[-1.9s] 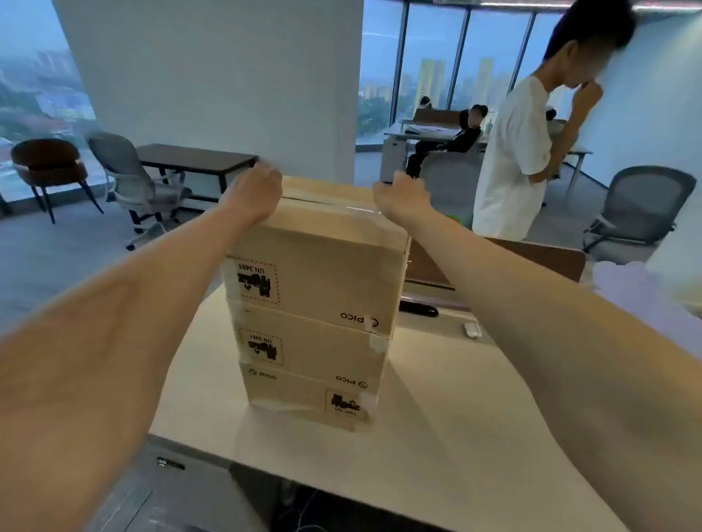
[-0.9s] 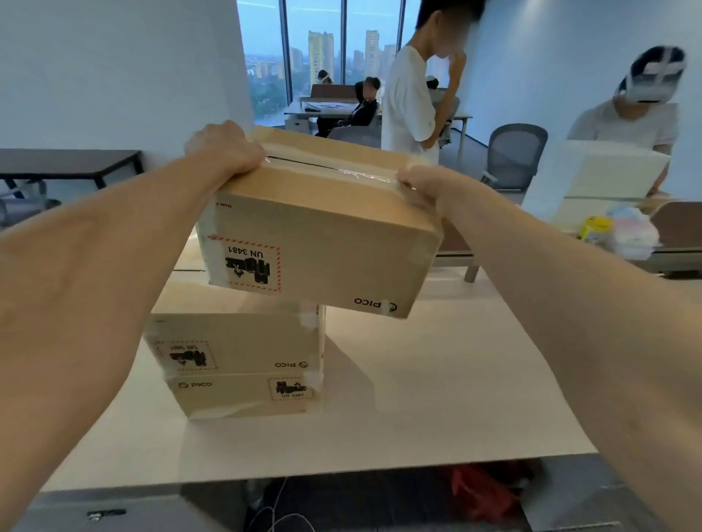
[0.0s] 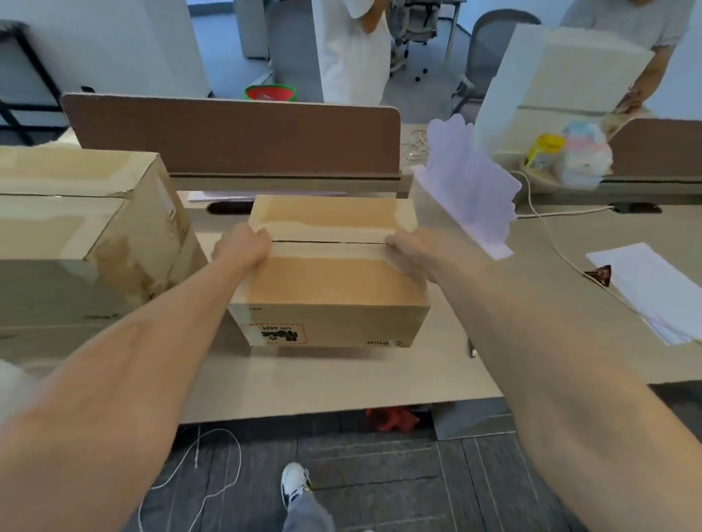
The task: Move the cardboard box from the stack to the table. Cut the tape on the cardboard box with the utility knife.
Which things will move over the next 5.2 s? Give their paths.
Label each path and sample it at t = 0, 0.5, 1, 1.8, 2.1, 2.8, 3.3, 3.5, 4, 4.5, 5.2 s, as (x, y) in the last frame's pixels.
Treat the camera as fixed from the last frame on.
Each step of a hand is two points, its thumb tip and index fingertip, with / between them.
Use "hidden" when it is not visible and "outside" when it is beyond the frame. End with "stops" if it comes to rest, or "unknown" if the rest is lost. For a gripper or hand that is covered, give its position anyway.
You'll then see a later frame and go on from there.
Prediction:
brown cardboard box: (329, 271) (332, 284) (331, 276) (331, 276) (337, 276) (305, 280) (303, 279) (301, 277) (301, 279) stops
slim metal utility knife: (472, 349) (472, 349) (472, 349) (429, 240) (399, 226) (347, 232) (232, 252) (228, 252) (222, 251) (226, 249) (260, 246)
left hand: (262, 231)/(250, 241) (275, 259)/(250, 259) (376, 234)/(384, 229) (365, 237)/(376, 235) (302, 250)/(317, 241) (244, 265)/(247, 245) (243, 277)/(233, 256) (242, 277)/(234, 256) (241, 276)/(233, 255) (243, 278)/(232, 255) (242, 282)/(245, 251)
right hand: (388, 239)/(400, 244) (384, 256)/(396, 261) (443, 277)/(446, 276) (426, 267)/(419, 264) (402, 249)/(397, 243) (367, 253)/(363, 242) (260, 272)/(256, 270) (261, 274)/(258, 271) (249, 267)/(252, 267) (253, 267)/(259, 268) (294, 252)/(289, 255)

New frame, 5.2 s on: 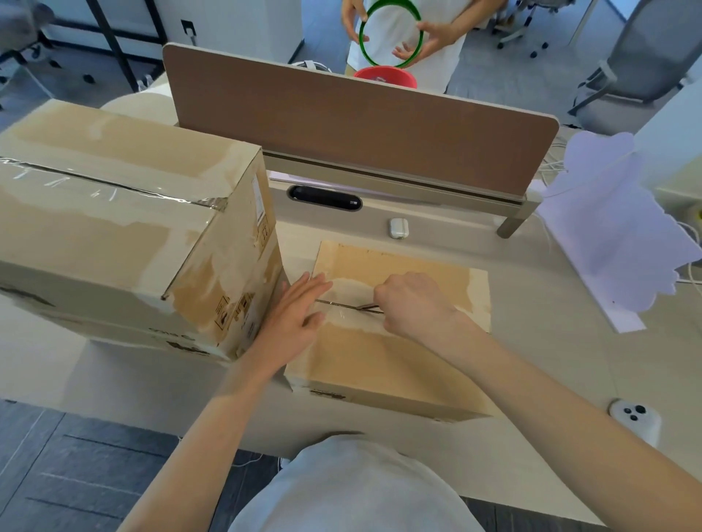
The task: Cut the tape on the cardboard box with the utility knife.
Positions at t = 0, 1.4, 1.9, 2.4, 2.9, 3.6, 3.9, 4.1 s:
slim metal utility knife: (369, 308) (479, 327) (500, 321) (465, 326) (502, 329) (531, 348) (524, 362) (522, 360)
left hand: (322, 313)/(332, 277) (371, 328)/(386, 312) (433, 340)/(433, 324) (434, 331)/(420, 317) (434, 326)/(424, 315) (468, 342)/(461, 321) (485, 363)/(476, 332) (481, 361)/(472, 334)
right hand: (394, 299)/(384, 296) (505, 314)/(486, 309) (528, 319)/(515, 324) (492, 322)/(479, 325) (532, 320)/(512, 315) (540, 351)/(511, 334) (531, 363)/(505, 346) (534, 362)/(502, 343)

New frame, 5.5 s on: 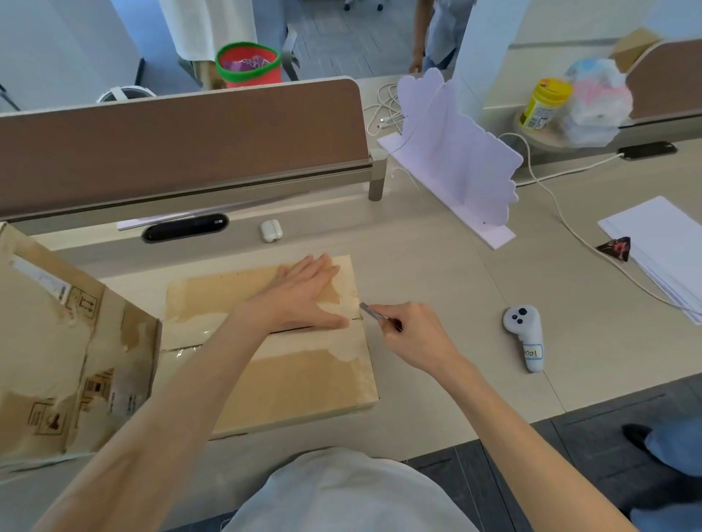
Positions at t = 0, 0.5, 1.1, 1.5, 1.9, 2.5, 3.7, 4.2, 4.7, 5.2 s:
brown cardboard box: (265, 346) (266, 347) (267, 349) (265, 355) (271, 356) (307, 361) (336, 400) stops
slim metal utility knife: (377, 315) (378, 328) (386, 294) (323, 259) (302, 259) (376, 300) (313, 278) stops
left hand: (344, 323)/(337, 262) (339, 324)/(340, 263) (338, 318)/(329, 274) (281, 337)/(274, 298) (209, 381)/(213, 348) (216, 290)/(223, 276) (270, 292)/(281, 295) (269, 292)/(280, 298) (278, 289)/(285, 294) (277, 289)/(296, 285)
right hand: (389, 318)/(368, 312) (393, 330)/(378, 327) (391, 302)/(378, 298) (330, 267)/(337, 276) (312, 267)/(315, 274) (383, 310)/(381, 319) (334, 262)/(328, 275) stops

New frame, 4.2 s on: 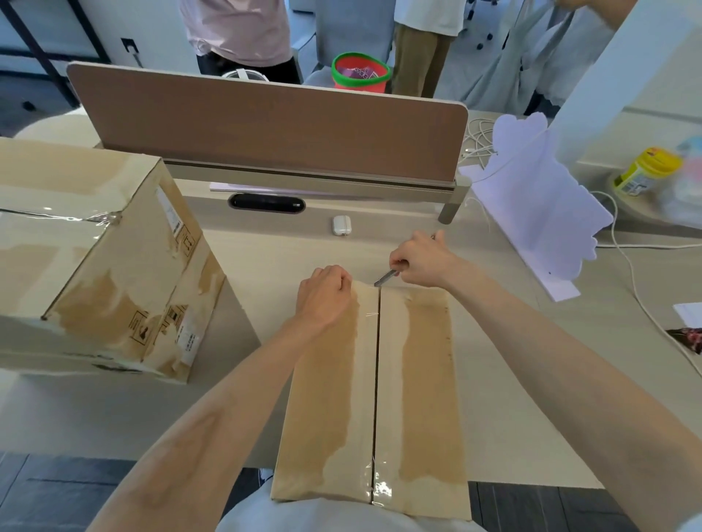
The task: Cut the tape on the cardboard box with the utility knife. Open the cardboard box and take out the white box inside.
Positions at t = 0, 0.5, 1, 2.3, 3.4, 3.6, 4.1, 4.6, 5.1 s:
brown cardboard box: (375, 397) (376, 399) (374, 399) (374, 399) (357, 351) (357, 352) (357, 352) (360, 354) (325, 356)
slim metal utility knife: (387, 276) (386, 273) (385, 275) (398, 278) (441, 253) (455, 306) (492, 356) (489, 363) (484, 375)
left hand: (339, 277)/(347, 285) (348, 277)/(351, 283) (347, 276)/(362, 278) (363, 281)/(363, 284) (366, 268)/(338, 240) (374, 275)/(331, 239) (367, 304)/(321, 251) (367, 300)/(339, 243) (287, 265)/(295, 221)
right hand: (409, 262)/(399, 273) (407, 258)/(400, 269) (405, 263)/(398, 274) (417, 267)/(411, 278) (453, 259)/(444, 266) (462, 318)/(461, 324) (499, 382)/(496, 380) (442, 276)/(444, 266) (354, 290)/(397, 268)

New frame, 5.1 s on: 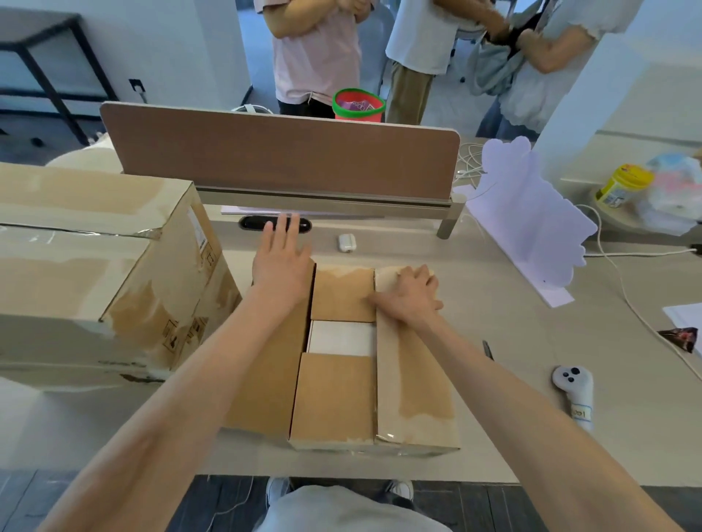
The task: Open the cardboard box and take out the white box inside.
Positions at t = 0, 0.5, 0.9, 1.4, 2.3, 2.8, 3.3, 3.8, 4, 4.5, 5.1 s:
brown cardboard box: (342, 360) (368, 353) (375, 358) (353, 336) (355, 310) (356, 315) (345, 341) stops
plain white box: (341, 338) (341, 338) (341, 338) (341, 338) (341, 338) (341, 338) (360, 297) (362, 298) (361, 299) (360, 318) (358, 315)
left hand: (304, 276)/(311, 235) (348, 300)/(350, 277) (361, 283)/(361, 255) (343, 268)/(298, 219) (297, 237)/(300, 221) (290, 293)/(297, 267) (300, 295)/(284, 278) (302, 291)/(290, 295) (300, 292)/(290, 302) (290, 313)/(273, 322) (269, 291)/(262, 302)
right hand: (366, 298)/(404, 277) (451, 292)/(447, 285) (465, 307)/(457, 296) (377, 228)/(363, 213) (432, 244)/(426, 243) (445, 304)/(436, 293) (412, 308)/(417, 316) (413, 294)/(428, 296) (417, 294)/(429, 297) (423, 311)/(427, 317) (433, 302)/(430, 311)

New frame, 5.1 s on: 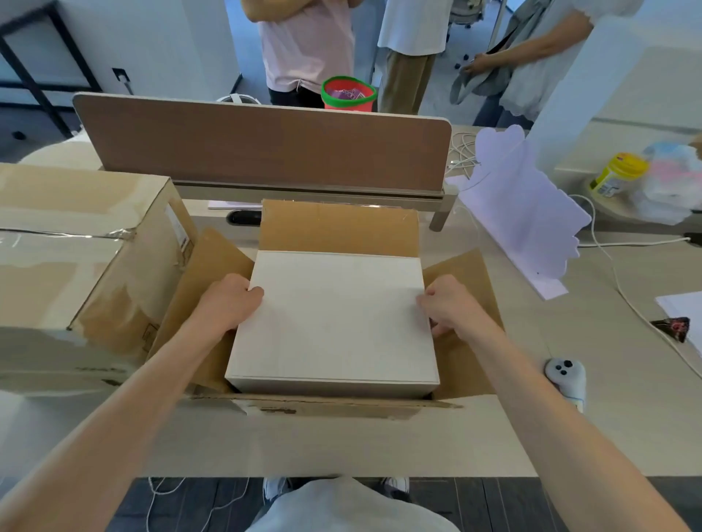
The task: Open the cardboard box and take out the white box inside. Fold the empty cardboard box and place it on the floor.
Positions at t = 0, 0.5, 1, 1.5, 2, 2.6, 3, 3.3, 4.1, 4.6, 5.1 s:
brown cardboard box: (335, 335) (335, 335) (335, 335) (335, 335) (335, 335) (335, 335) (335, 335) (335, 335) (335, 335) (341, 325) (344, 322)
plain white box: (335, 322) (383, 248) (487, 184) (567, 169) (549, 192) (504, 224) (492, 239) (491, 236) (494, 249) stops
left hand: (253, 291)/(247, 302) (269, 197)/(276, 204) (366, 125)/(370, 133) (466, 129)/(465, 135) (439, 188)/(448, 188) (429, 208)/(429, 216) (430, 221)/(428, 225) (446, 209)/(430, 205) (291, 265)/(305, 263) (213, 373)/(227, 371) (210, 397)/(225, 387)
right hand: (424, 299)/(420, 308) (487, 217)/(483, 229) (580, 170)/(577, 176) (642, 161)/(646, 167) (616, 169)/(619, 176) (552, 208)/(555, 214) (533, 223)/(538, 234) (511, 223)/(518, 227) (398, 308)/(396, 288) (411, 401)/(415, 401) (431, 414)/(428, 416)

